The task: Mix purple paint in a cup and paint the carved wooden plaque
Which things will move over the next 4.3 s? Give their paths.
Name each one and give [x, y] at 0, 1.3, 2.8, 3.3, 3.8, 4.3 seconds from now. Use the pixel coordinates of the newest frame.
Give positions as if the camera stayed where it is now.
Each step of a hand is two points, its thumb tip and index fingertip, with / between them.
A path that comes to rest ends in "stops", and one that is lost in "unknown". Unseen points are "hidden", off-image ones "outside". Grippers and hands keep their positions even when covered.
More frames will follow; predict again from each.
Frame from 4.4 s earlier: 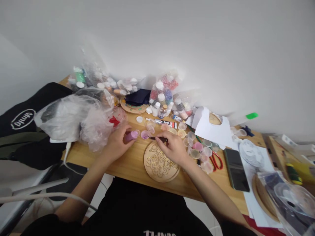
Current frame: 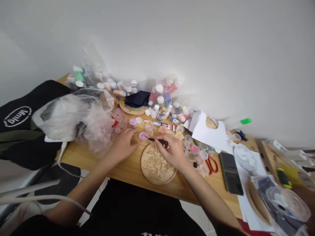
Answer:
small clear cup of light purple paint: [143, 136] [159, 103] [164, 105] stops
left hand: [137, 141]/[139, 132] [161, 102]/[165, 83] [167, 105]/[168, 90] [167, 105]/[169, 90] [166, 107]/[167, 92] [169, 107]/[170, 92]

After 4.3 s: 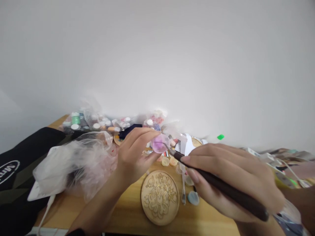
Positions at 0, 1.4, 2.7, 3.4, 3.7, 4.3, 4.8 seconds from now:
dark-handled palette knife: [208, 177] [209, 179] [207, 176] [204, 175] [202, 186] [211, 184] [209, 189]
small clear cup of light purple paint: [160, 144] [163, 145] [163, 144] [165, 145] [166, 144] [167, 148] [168, 148]
left hand: [163, 144]/[162, 136] [165, 144]/[164, 138] [162, 141]/[163, 138] [163, 142]/[165, 139] [163, 142]/[165, 138] [172, 148]/[168, 140] [174, 152]/[169, 141]
right hand: [191, 169]/[185, 170] [191, 167]/[187, 170] [191, 164]/[187, 168] [189, 163]/[185, 166] [187, 172]/[181, 172] [191, 170]/[186, 174] [194, 173]/[188, 178]

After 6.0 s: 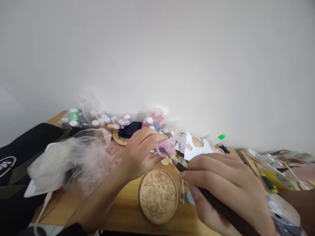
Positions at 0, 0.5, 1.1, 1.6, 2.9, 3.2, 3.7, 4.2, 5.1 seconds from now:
dark-handled palette knife: [206, 194] [207, 187] [197, 192] [204, 189] [200, 178] [205, 181] [209, 181] [212, 188] [207, 183]
small clear cup of light purple paint: [166, 147] [165, 146] [163, 143] [165, 143] [162, 141] [163, 142] [164, 144] stops
left hand: [172, 151]/[167, 141] [168, 147]/[167, 140] [164, 143]/[167, 135] [163, 142]/[171, 134] [162, 142]/[169, 133] [161, 142]/[170, 134] [164, 143]/[170, 135] [160, 141]/[167, 135] [162, 142]/[169, 135]
right hand: [197, 177]/[185, 184] [198, 176]/[185, 179] [189, 178]/[178, 178] [187, 173]/[180, 172] [188, 170]/[182, 170] [191, 169]/[185, 171] [192, 170]/[185, 172] [194, 173]/[187, 178] [191, 171]/[184, 174]

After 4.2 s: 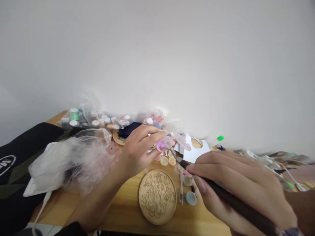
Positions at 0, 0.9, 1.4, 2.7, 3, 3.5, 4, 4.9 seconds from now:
dark-handled palette knife: [213, 186] [208, 182] [207, 183] [205, 157] [203, 158] [206, 156] [204, 153] [206, 152]
left hand: [161, 142]/[168, 135] [163, 142]/[170, 135] [161, 143]/[168, 137] [158, 139]/[166, 134] [163, 141]/[166, 134] [162, 141]/[167, 135] [166, 144]/[170, 136] [169, 149]/[172, 136]
right hand: [195, 172]/[188, 177] [192, 170]/[185, 174] [193, 170]/[186, 172] [192, 150]/[192, 159] [191, 150]/[189, 160] [194, 145]/[191, 158] [193, 142]/[188, 154] [197, 142]/[196, 155]

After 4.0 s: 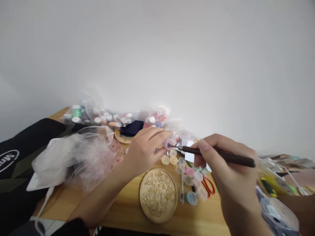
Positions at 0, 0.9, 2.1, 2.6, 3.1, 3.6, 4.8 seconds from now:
dark-handled palette knife: [209, 154] [212, 152] [206, 169] [202, 162] [200, 162] [200, 168] [190, 143]
small clear cup of light purple paint: [170, 143] [167, 145] [165, 139] [166, 140] [166, 140] [165, 141] [162, 135]
left hand: [169, 143]/[174, 136] [172, 149]/[176, 135] [168, 142]/[170, 131] [166, 140]/[171, 132] [166, 143]/[169, 134] [167, 144]/[168, 137] [166, 140]/[165, 131]
right hand: [198, 142]/[193, 154] [203, 143]/[201, 155] [194, 163]/[191, 165] [193, 159]/[189, 161] [190, 158]/[186, 160] [192, 162]/[185, 166] [183, 144]/[179, 142]

